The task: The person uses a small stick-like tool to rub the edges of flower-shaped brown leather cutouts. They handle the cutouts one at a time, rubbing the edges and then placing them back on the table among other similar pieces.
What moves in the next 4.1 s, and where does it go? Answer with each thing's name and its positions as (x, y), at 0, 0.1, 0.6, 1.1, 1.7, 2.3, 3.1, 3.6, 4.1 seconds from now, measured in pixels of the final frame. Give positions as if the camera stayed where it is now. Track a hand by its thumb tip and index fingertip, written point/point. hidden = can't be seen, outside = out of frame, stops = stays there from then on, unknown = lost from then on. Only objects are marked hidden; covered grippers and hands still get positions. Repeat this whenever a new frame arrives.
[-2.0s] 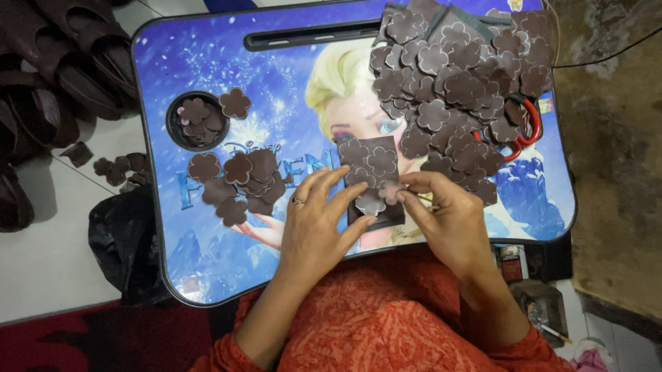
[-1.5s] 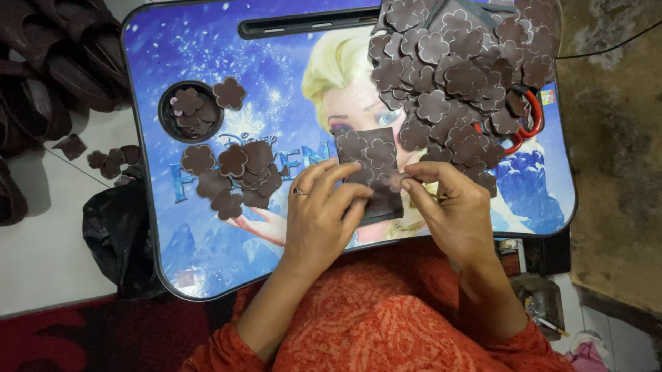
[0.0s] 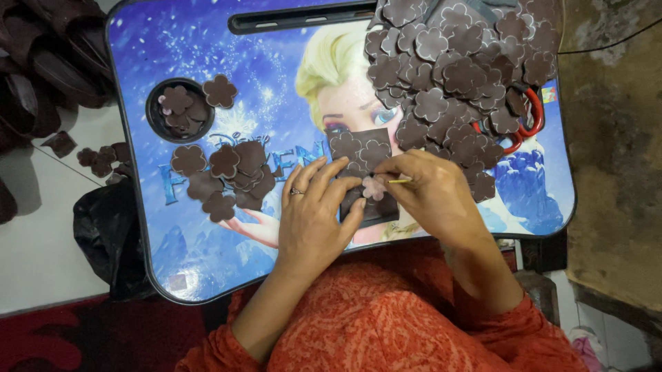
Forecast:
small pink flower template: (373, 188) (383, 178) (407, 172) (406, 176) (377, 181) (379, 174) (364, 181) stops
thin yellow stick tool: (399, 181) (414, 173) (449, 180) (446, 180) (413, 173) (409, 163) (396, 165) (391, 166) (388, 173)
left hand: (361, 201)/(354, 183) (361, 202)/(354, 184) (375, 201)/(370, 161) (372, 184)/(356, 174) (361, 205)/(344, 172) (360, 205)/(343, 183) (361, 204)/(342, 176) (349, 194)/(341, 175) (350, 194)/(340, 175)
right hand: (385, 181)/(384, 169) (399, 169)/(397, 156) (423, 167)/(424, 161) (423, 171)/(424, 164) (393, 174)/(390, 163) (392, 163)/(391, 156) (377, 169)/(373, 157) stops

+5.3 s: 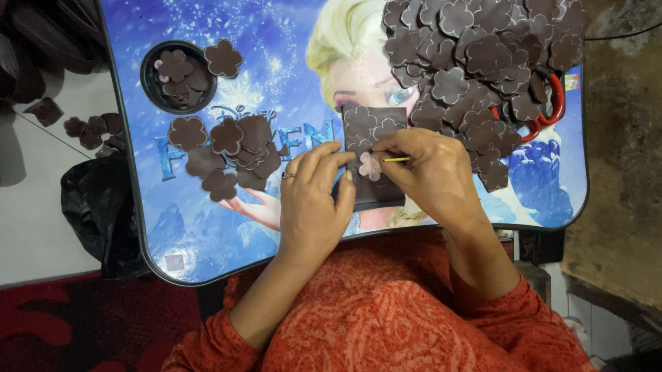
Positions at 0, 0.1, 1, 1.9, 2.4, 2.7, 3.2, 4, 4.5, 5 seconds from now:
thin yellow stick tool: (396, 159) (396, 160) (395, 160) (409, 183) (407, 183) (407, 182) (406, 179) (415, 175) (412, 175) (410, 171)
left hand: (349, 175)/(348, 155) (352, 173)/(348, 155) (360, 172)/(353, 150) (362, 172)/(357, 154) (362, 172)/(357, 152) (363, 170)/(356, 152) (366, 173)/(367, 154) (364, 200)/(369, 161) (368, 201)/(372, 166) (367, 200)/(371, 168)
right hand: (384, 155)/(380, 143) (383, 155)/(380, 143) (381, 156)/(380, 144) (387, 176)/(391, 158) (386, 175)/(388, 158) (385, 174)/(389, 158) (387, 174)/(390, 158) (389, 173)/(390, 167) (386, 174)/(388, 169) (384, 169)/(387, 165)

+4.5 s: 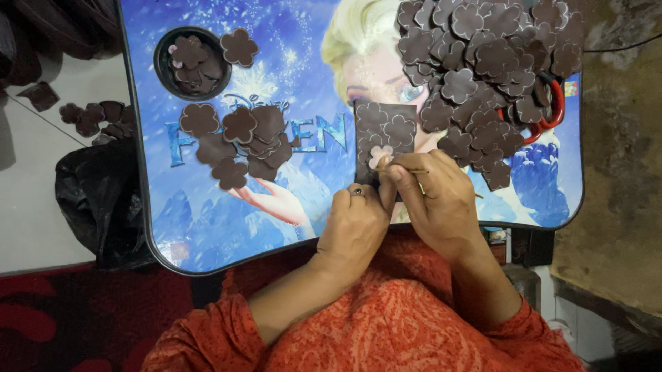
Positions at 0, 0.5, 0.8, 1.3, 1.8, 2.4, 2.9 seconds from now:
thin yellow stick tool: (420, 172) (418, 167) (419, 163) (415, 163) (411, 165) (416, 155) (426, 150)
right hand: (394, 170)/(396, 165) (392, 164)/(395, 161) (392, 161)/(396, 162) (388, 160)/(391, 159) (386, 163)/(388, 160) (388, 151)/(392, 148) (403, 144)/(408, 142)

